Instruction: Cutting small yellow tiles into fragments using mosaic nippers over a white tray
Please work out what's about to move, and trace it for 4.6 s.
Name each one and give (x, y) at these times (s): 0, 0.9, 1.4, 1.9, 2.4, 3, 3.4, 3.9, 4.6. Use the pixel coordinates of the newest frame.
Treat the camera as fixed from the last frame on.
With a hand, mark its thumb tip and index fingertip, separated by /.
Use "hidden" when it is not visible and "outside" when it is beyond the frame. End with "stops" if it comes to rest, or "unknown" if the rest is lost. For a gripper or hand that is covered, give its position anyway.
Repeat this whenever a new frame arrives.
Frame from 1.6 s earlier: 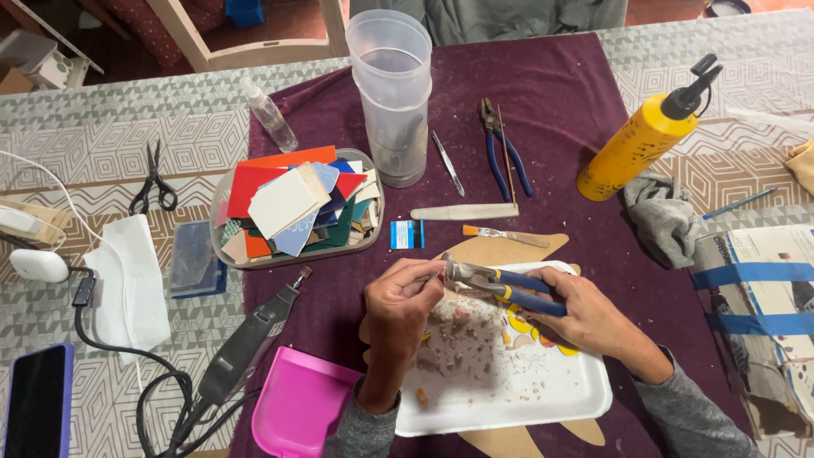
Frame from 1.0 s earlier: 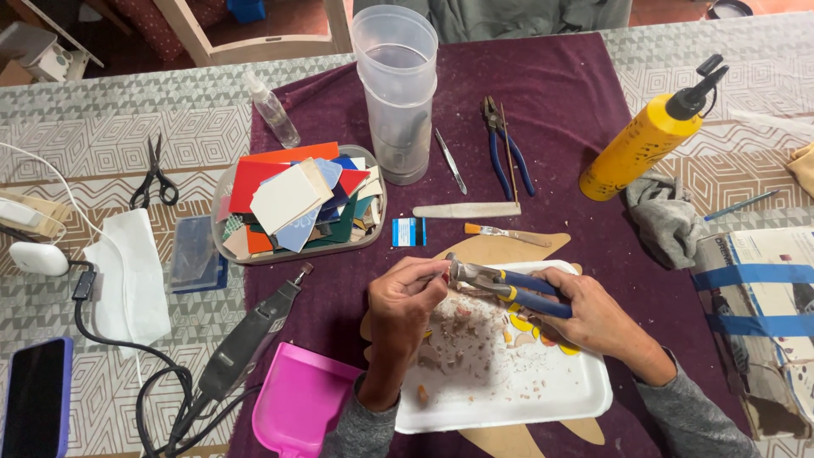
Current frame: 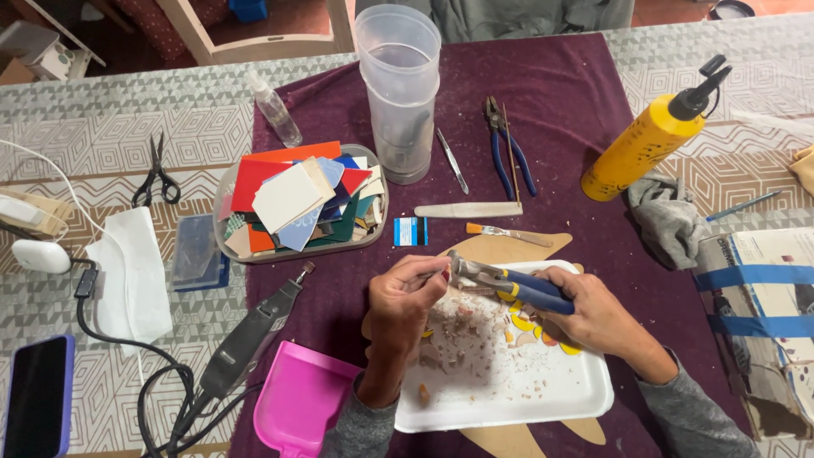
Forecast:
right hand: (533, 317)/(526, 299) (536, 315)/(531, 274) (540, 314)/(532, 286) (542, 305)/(539, 293) (540, 315)/(533, 275) (540, 311)/(530, 279) (542, 318)/(536, 289) stops

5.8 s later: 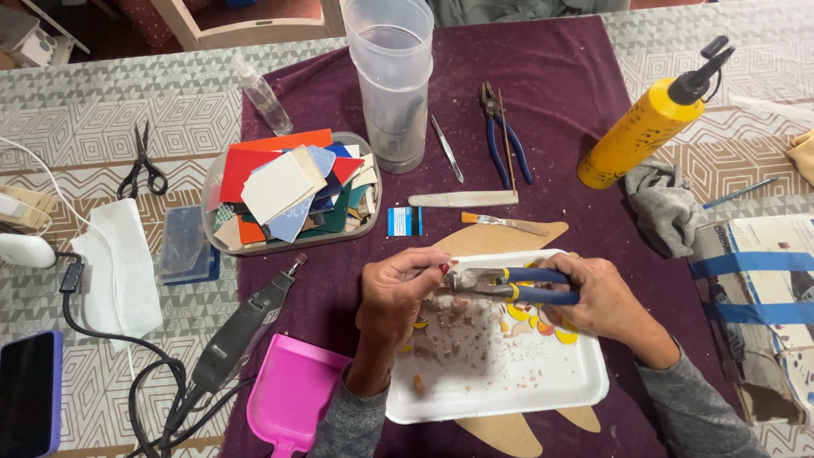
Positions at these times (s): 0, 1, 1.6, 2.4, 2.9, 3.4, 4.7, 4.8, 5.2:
right hand: (544, 307)/(545, 286) (546, 313)/(528, 279) (532, 321)/(516, 282) (538, 314)/(517, 270) (544, 316)/(522, 290) (543, 304)/(529, 287) (549, 311)/(531, 287) stops

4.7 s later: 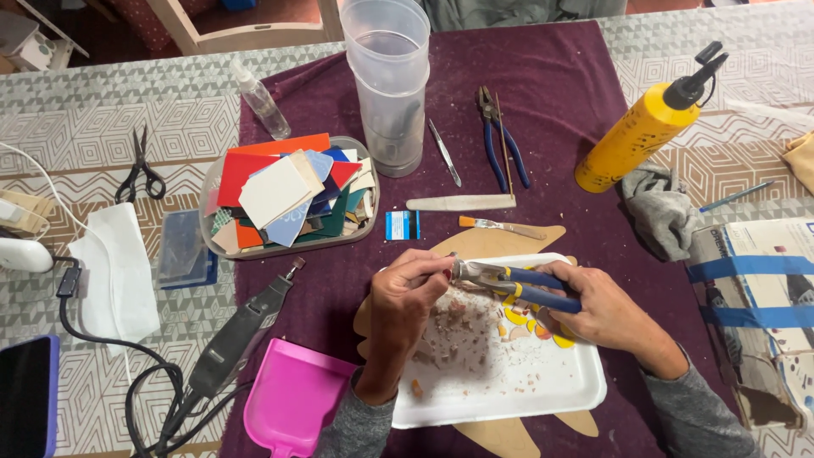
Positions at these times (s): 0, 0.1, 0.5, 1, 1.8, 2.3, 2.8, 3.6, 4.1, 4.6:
blue and yellow handled mosaic nippers: (511, 281) (512, 281) (513, 279) (512, 279) (512, 278) (506, 282) (506, 283) (510, 284) (513, 288) (519, 267)
right hand: (548, 311)/(529, 288) (552, 313)/(534, 291) (550, 311)/(534, 288) (549, 310)/(534, 291) (551, 305)/(538, 267) (540, 315)/(529, 270) (541, 325)/(525, 283) (547, 313)/(530, 277) (544, 308)/(536, 283) (550, 304)/(538, 274)

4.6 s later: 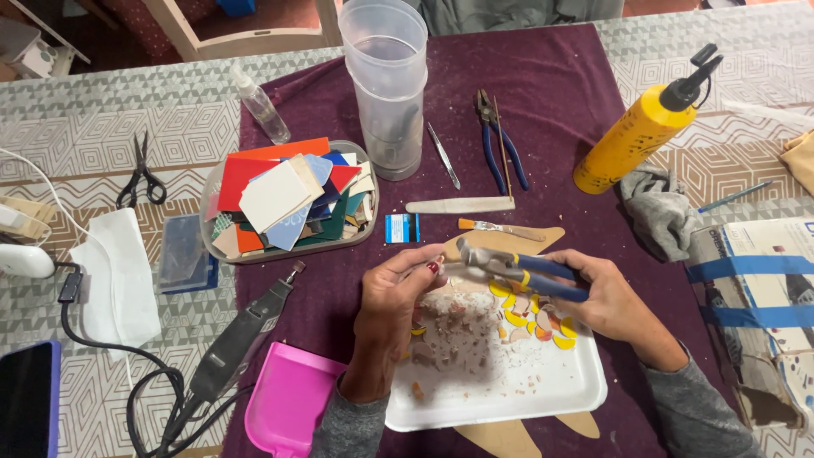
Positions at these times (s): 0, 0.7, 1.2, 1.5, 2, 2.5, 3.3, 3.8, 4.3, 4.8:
blue and yellow handled mosaic nippers: (518, 268) (508, 276) (508, 278) (510, 279) (506, 280) (507, 280) (512, 284) (514, 276) (508, 285) (501, 285)
right hand: (548, 306)/(536, 276) (546, 312)/(531, 273) (544, 315)/(526, 283) (543, 313)/(529, 289) (546, 312)/(527, 275) (545, 315)/(524, 284) (543, 311)/(529, 291) (548, 313)/(533, 278) (545, 315)/(526, 273) (535, 323)/(522, 280)

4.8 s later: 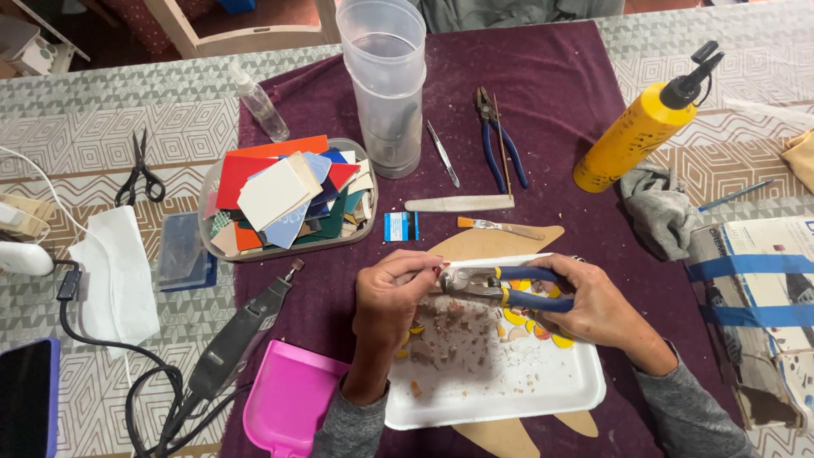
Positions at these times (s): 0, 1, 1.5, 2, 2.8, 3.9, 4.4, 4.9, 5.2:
right hand: (535, 323)/(522, 280) (537, 322)/(517, 283) (544, 314)/(524, 278) (546, 313)/(525, 278) (542, 314)/(529, 274) (545, 315)/(530, 273) stops

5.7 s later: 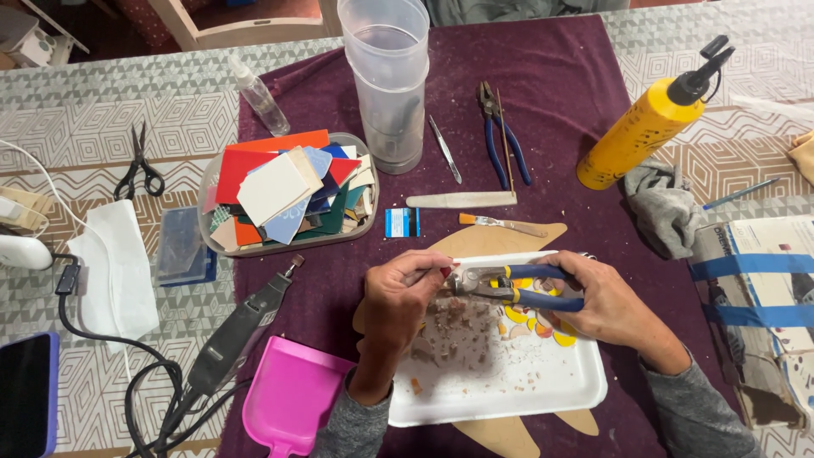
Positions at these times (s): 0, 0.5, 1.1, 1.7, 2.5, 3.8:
left hand: (447, 270)/(451, 265) (446, 271)/(449, 266) (442, 275)/(450, 265) (445, 271)/(452, 265) (443, 271)/(452, 268) (440, 270)/(440, 244)

